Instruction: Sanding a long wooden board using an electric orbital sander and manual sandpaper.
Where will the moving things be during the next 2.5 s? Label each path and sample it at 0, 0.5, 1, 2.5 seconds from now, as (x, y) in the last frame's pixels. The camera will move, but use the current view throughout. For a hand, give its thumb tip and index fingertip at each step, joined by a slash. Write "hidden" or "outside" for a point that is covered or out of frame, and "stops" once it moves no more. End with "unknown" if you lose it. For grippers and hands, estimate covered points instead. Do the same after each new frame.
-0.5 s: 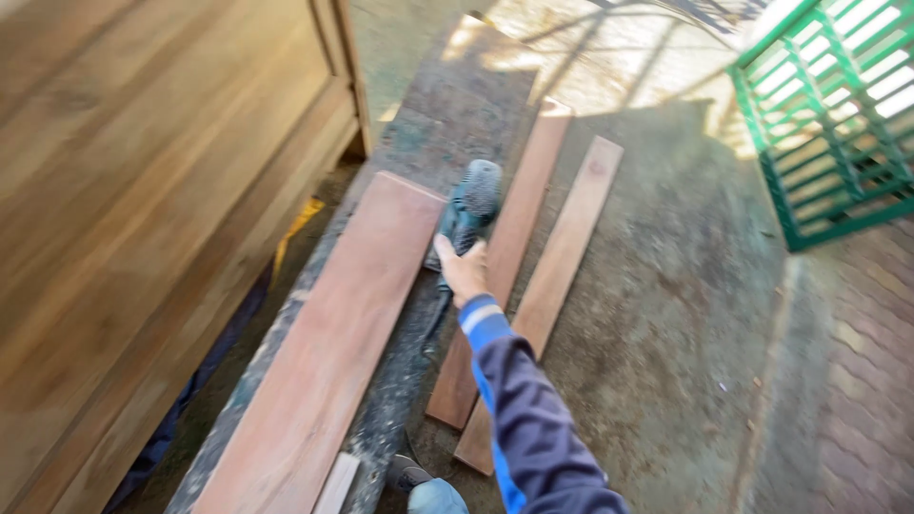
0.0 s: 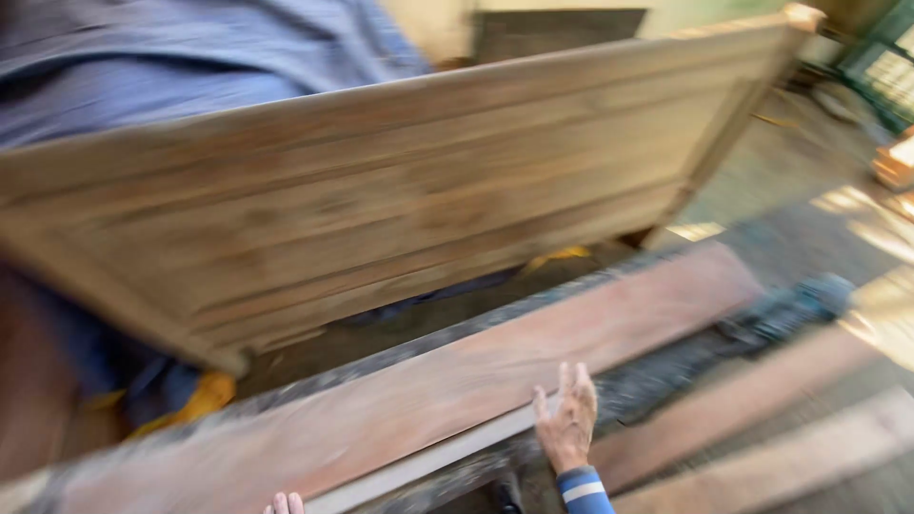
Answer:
light blue sandpaper sheet: hidden outside outside (241, 448)
left hand: (317, 513)/(289, 489) outside outside (275, 477)/(275, 438)
right hand: (549, 385)/(583, 364) (397, 423)/(389, 409) (306, 466)/(293, 422) (417, 454)/(416, 412)

